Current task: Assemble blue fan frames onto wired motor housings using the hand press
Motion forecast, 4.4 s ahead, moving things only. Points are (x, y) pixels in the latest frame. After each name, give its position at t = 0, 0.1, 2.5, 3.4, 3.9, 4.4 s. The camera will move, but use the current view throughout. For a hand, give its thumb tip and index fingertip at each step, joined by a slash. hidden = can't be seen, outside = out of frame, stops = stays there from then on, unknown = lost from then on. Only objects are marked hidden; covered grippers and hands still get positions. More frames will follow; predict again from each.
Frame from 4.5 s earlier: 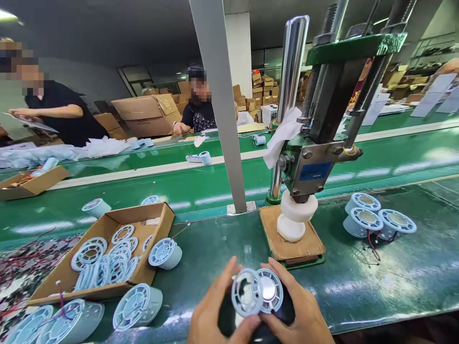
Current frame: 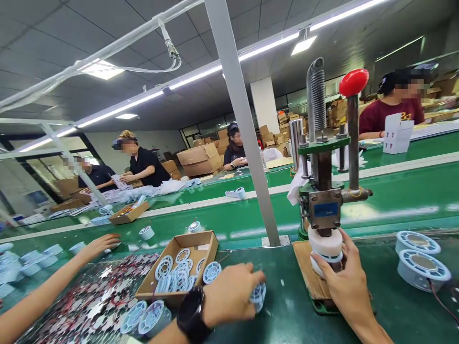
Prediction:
blue wired motor housing: (328, 263) (328, 262) hidden (396, 270) stops
blue ring fan frame: (328, 256) (328, 256) hidden (398, 264) stops
blue wired motor housing: (257, 295) (256, 308) hidden (273, 313) (275, 311) (281, 316)
left hand: (249, 299)/(262, 279) (247, 317)/(265, 296) (118, 334)/(124, 331) unknown

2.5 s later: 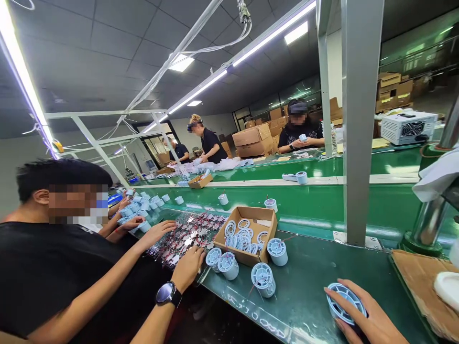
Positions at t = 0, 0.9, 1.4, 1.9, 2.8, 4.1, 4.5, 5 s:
blue wired motor housing: hidden (363, 300) (357, 298) (360, 305) (364, 311) (364, 312) (361, 311) (365, 315)
star-shaped wired circuit board: hidden hidden (412, 342) outside (368, 311) hidden hidden hidden

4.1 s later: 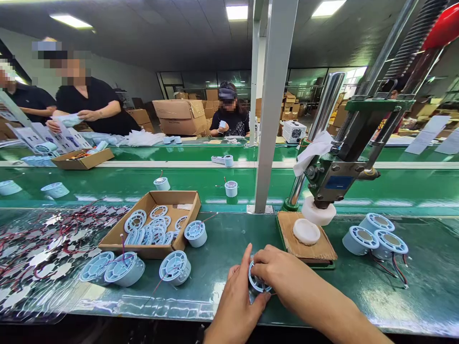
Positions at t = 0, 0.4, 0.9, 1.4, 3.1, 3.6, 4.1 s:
blue wired motor housing: (259, 275) (257, 275) (259, 277) (262, 277) (265, 285) (259, 279) hidden
star-shaped wired circuit board: hidden hidden hidden hidden (265, 282) (259, 273) hidden
left hand: (262, 293)/(251, 247) (263, 292)/(253, 246) (265, 293)/(255, 248) (267, 293)/(253, 248) (269, 298)/(271, 265) (170, 216)/(173, 214) (173, 197)/(168, 201)

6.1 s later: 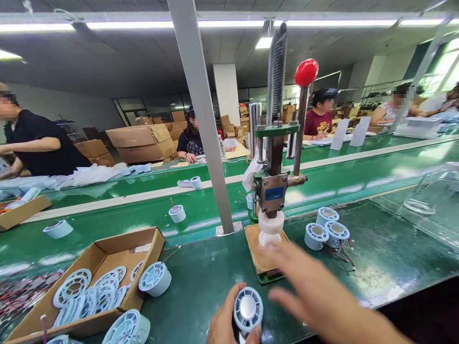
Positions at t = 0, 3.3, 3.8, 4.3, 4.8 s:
blue wired motor housing: (250, 201) hidden hidden (242, 317) (250, 305)
blue wired motor housing: (177, 213) (196, 280) (184, 260) stops

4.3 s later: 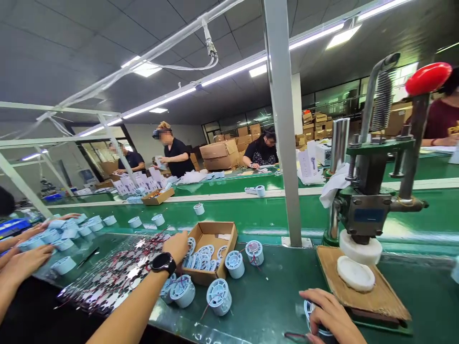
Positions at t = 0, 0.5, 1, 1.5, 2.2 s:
blue wired motor housing: (317, 316) (325, 310) (342, 327) (317, 318) (313, 309)
blue ring fan frame: hidden (261, 290) (293, 318) (317, 313) (313, 302)
left hand: (189, 243)/(184, 240) (251, 270)/(265, 272) (293, 330)/(284, 297) (313, 331)/(307, 277) (317, 312)/(307, 280)
right hand: (315, 329)/(315, 336) (328, 334)/(315, 315) outside/(331, 308) outside/(322, 297) (339, 333)/(321, 285)

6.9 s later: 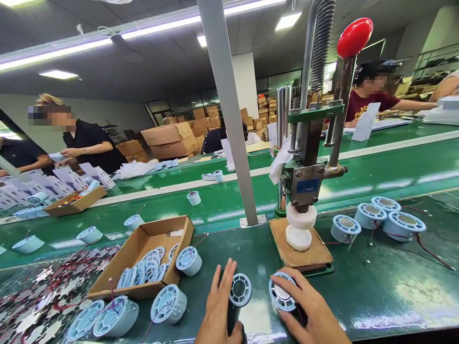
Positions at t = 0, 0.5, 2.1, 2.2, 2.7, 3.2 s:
hand press lever with red knob: (343, 100) (343, 100) (337, 95) (336, 100) (348, 101) (452, 148)
blue wired motor housing: (283, 292) (274, 297) (273, 236) (282, 226) (295, 227) (296, 233)
blue ring fan frame: (240, 290) (245, 288) (272, 232) (282, 222) (295, 223) (296, 229)
left hand: (232, 322)/(235, 266) (247, 292)/(222, 258) (284, 241)/(274, 224) (297, 230)/(285, 212) (308, 232)/(291, 207) (304, 236)/(292, 212)
right hand: (286, 312)/(271, 282) (279, 308)/(276, 271) outside/(343, 27) outside/(327, 44) outside/(349, 18) unknown

